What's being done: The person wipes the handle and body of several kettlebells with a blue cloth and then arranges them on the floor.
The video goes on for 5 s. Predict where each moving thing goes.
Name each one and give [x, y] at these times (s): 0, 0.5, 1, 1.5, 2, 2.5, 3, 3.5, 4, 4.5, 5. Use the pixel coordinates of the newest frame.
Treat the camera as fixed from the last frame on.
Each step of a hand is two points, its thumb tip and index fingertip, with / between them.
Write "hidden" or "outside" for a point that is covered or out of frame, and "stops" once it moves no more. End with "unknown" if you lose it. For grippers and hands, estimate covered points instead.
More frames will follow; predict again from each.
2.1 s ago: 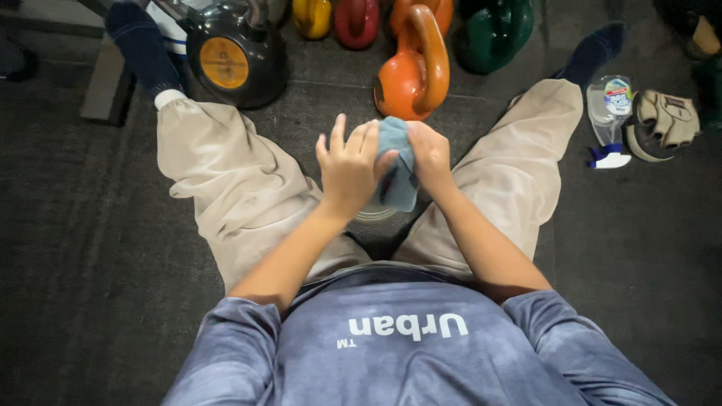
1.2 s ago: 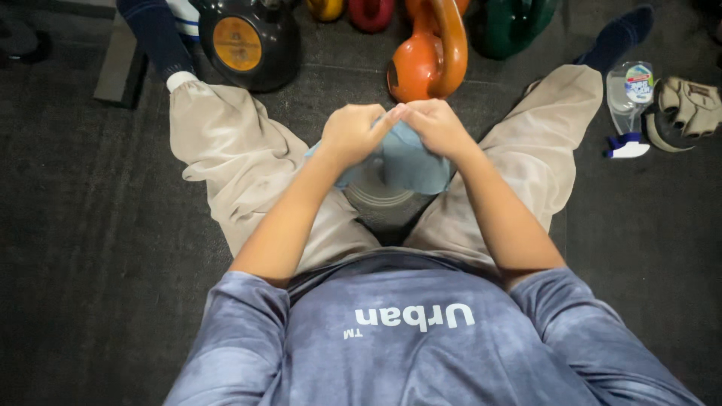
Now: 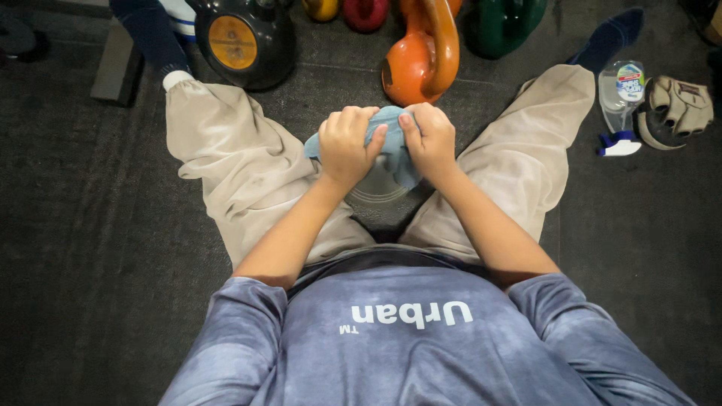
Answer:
blue cloth: [389, 141] [377, 151] [382, 143] [377, 143] [381, 136] [382, 141] [383, 143] [380, 152] [378, 142] [380, 130] [381, 140]
left hand: [391, 134]/[376, 117] [363, 87]/[367, 118] [363, 123]/[367, 113] [373, 115]/[360, 133] [372, 103]/[365, 118] [382, 101]/[365, 126] [378, 117]/[354, 92] [376, 103]/[365, 131] [370, 123]/[356, 103] [369, 102]/[364, 87] [370, 105]/[371, 99]
right hand: [402, 121]/[403, 122] [372, 108]/[388, 129] [392, 117]/[392, 122] [380, 119]/[393, 121] [374, 108]/[382, 112] [374, 108]/[387, 129] [382, 124]/[381, 116] [375, 111]/[379, 124] [376, 124]/[391, 131] [385, 105]/[390, 120] [378, 120]/[392, 132]

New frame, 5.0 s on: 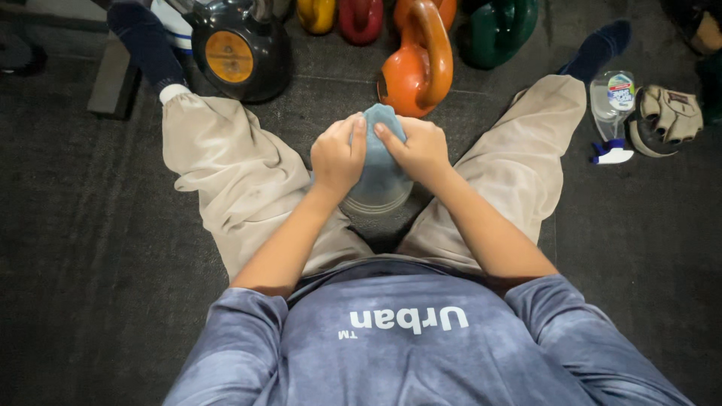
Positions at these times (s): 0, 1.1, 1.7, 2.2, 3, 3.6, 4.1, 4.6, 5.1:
blue cloth: [378, 152] [375, 149] [376, 152] [368, 163] [375, 146] [375, 138] [372, 142] [366, 139] [366, 142]
grey kettlebell: [376, 194] [378, 197] [373, 196] [377, 210] [374, 196] stops
left hand: [367, 119]/[367, 112] [366, 130]/[356, 126] [367, 119]/[354, 150] [363, 158]/[313, 137] [362, 117]/[357, 129] [375, 116]/[361, 126] [375, 122]/[360, 138] [355, 127]/[350, 137] [354, 125]/[348, 132]
right hand: [375, 133]/[389, 145] [375, 138]/[391, 141] [374, 120]/[390, 149] [389, 160]/[393, 134] [378, 120]/[397, 147] [372, 125]/[392, 146] [373, 121]/[388, 146] [355, 148]/[382, 145] [356, 131]/[385, 149]

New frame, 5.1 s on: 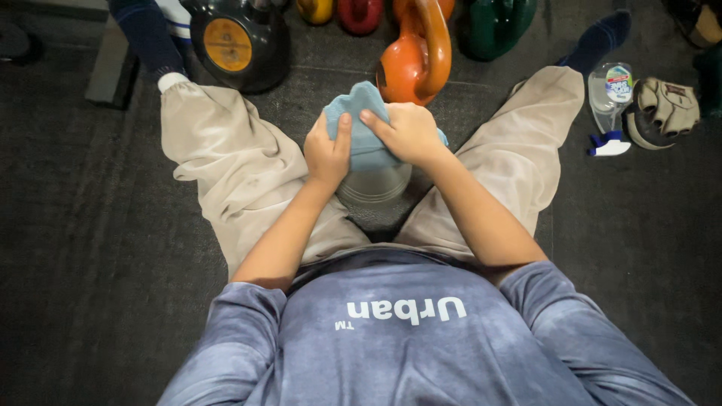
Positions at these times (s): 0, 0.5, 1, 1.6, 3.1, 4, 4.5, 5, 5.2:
blue cloth: [363, 126] [380, 127] [381, 129] [374, 121] [367, 124] [375, 123] [377, 126] [377, 130] [370, 128]
left hand: [351, 107]/[345, 116] [384, 119]/[364, 111] [383, 122]/[362, 116] [367, 122]/[353, 117] [349, 98]/[347, 126] [370, 110]/[354, 122] [370, 119]/[353, 126] [371, 123]/[356, 118] [364, 121]/[353, 122]
right hand: [353, 115]/[383, 135] [378, 120]/[395, 138] [384, 106]/[394, 136] [378, 104]/[389, 112] [357, 98]/[381, 118] [373, 106]/[384, 126] [380, 118]/[392, 132] [381, 125]/[391, 131] [368, 121]/[381, 123]

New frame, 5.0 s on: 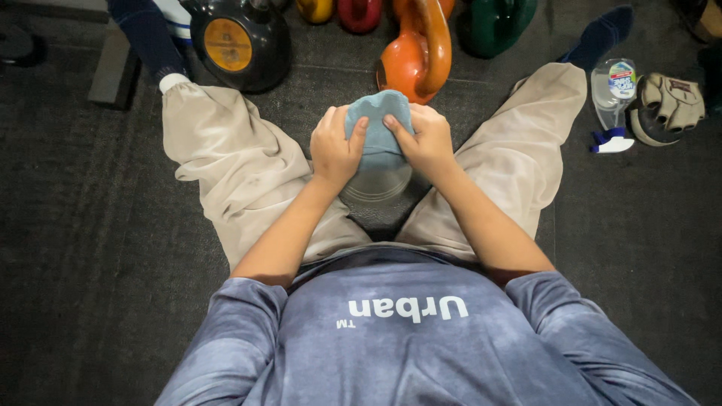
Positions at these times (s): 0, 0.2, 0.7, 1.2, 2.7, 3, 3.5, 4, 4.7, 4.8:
blue cloth: [377, 127] [370, 126] [372, 135] [364, 136] [530, 72] [383, 121] [370, 130] [393, 117] [371, 121] [368, 110]
grey kettlebell: [376, 182] [374, 179] [369, 186] [368, 185] [372, 154] [366, 164] [366, 175] [362, 162] [371, 167] [373, 166]
left hand: [370, 120]/[356, 116] [363, 119]/[353, 120] [352, 138]/[344, 116] [318, 143]/[330, 140] [358, 137]/[350, 113] [369, 151]/[352, 108] [361, 148]/[348, 122] [368, 149]/[350, 119] stops
right hand: [381, 123]/[391, 129] [368, 119]/[381, 121] [371, 148]/[375, 117] [333, 131]/[352, 119] [537, 93]/[566, 68] [365, 129]/[389, 119] [346, 144]/[360, 122] [392, 117]/[405, 126] [353, 115]/[374, 122] [354, 108]/[371, 111]

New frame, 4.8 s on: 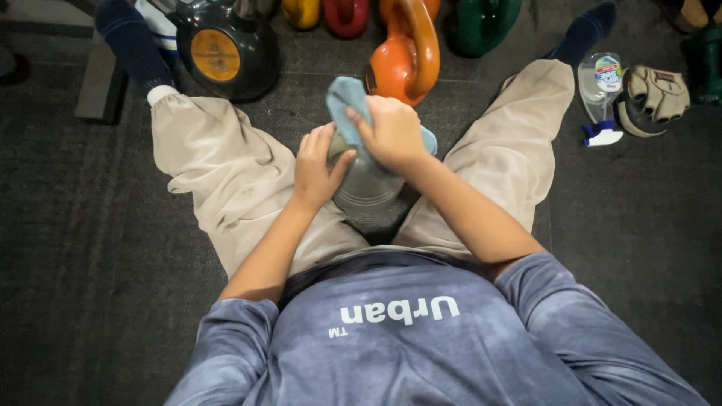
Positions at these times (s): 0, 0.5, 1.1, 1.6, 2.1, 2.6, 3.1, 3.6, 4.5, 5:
blue cloth: [359, 116] [309, 146] [361, 143] [364, 151] [309, 168] [324, 175] [331, 176] [364, 181] [356, 192] [348, 192]
grey kettlebell: [367, 175] [370, 159] [370, 159] [370, 159] [370, 159] [356, 162] [387, 156] [429, 164] [444, 137] [407, 119]
left hand: [359, 157]/[341, 128] [319, 207]/[263, 153] [398, 159]/[366, 115] [406, 134]/[397, 113] [282, 137]/[276, 135] [314, 153]/[299, 131] [331, 157]/[318, 137] [380, 175]/[379, 145] [397, 185]/[395, 168] [388, 180]/[385, 165]
right hand: [346, 115]/[362, 117] [350, 147]/[311, 144] [412, 98]/[412, 95] [428, 91]/[421, 87] [361, 122]/[362, 87] [358, 168]/[368, 159] [403, 156]/[421, 166] [468, 169]/[467, 187] [527, 136]/[493, 156] [451, 84]/[455, 98]

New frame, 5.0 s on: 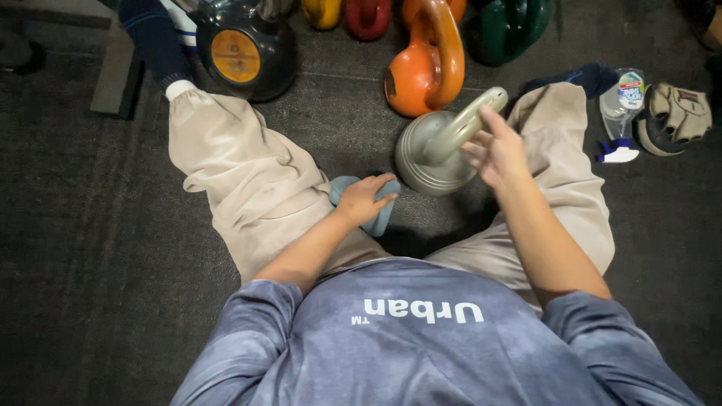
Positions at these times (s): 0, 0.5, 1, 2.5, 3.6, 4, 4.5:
blue cloth: [365, 203] [367, 205] [367, 202] [377, 192] [363, 192] [432, 160] [434, 202]
grey kettlebell: [443, 147] [452, 157] [465, 147] [515, 78] [513, 68] [540, 46] [540, 46]
left hand: [408, 193]/[404, 176] [405, 199]/[400, 181] [401, 202]/[397, 186] [410, 190]/[408, 175] [388, 181]/[385, 167] [422, 169]/[419, 128] outside
right hand: [480, 101]/[481, 113] [454, 180]/[428, 124] [457, 178]/[465, 141] [526, 44]/[550, 42] [568, 8]/[586, 29] [440, 185]/[459, 126] [447, 186]/[443, 177]

